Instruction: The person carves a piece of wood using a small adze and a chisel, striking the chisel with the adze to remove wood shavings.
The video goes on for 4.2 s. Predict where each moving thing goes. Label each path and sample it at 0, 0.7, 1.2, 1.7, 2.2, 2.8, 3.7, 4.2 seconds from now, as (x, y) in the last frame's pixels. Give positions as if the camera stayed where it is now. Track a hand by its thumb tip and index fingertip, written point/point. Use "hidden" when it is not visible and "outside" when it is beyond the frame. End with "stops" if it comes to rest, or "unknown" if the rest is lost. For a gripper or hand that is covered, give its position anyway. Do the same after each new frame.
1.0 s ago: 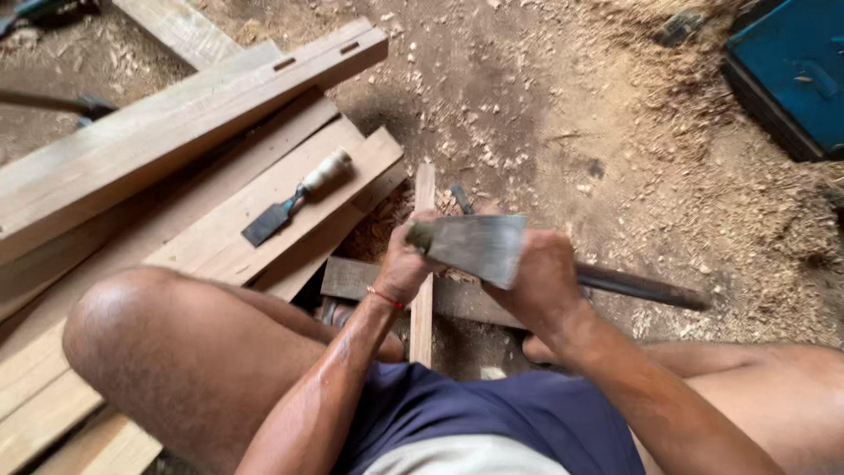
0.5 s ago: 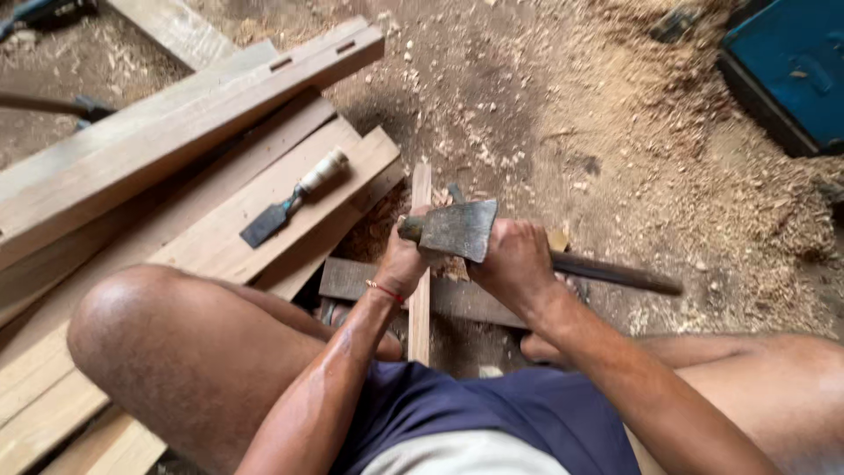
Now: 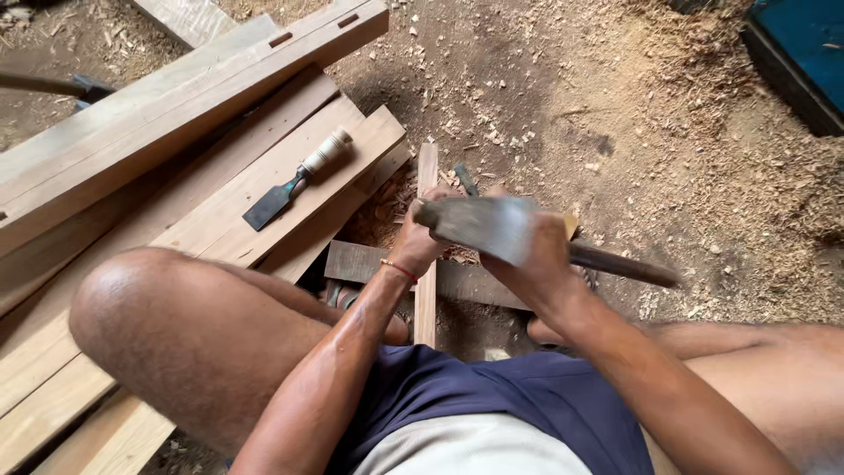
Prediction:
steel adze with dark wooden handle: (508, 235) (532, 231) (571, 250) (545, 239) (520, 233) (497, 227) (563, 188) (562, 212)
chisel with metal-ringed handle: hidden (440, 188) (458, 206) (469, 193) hidden hidden (441, 175) (459, 199)
left hand: (475, 224)/(466, 207) (463, 207)/(462, 192) (483, 235)/(482, 209) (481, 224)/(490, 202) (479, 218)/(480, 201) (463, 218)/(468, 184) (458, 199)/(459, 185) (470, 219)/(482, 203)
right hand: (486, 229)/(484, 219) (495, 220)/(515, 218) (516, 219)/(523, 207) (502, 222)/(519, 201) (489, 214)/(507, 184) (497, 208)/(490, 198) (510, 213)/(524, 195) (516, 218)/(519, 196)

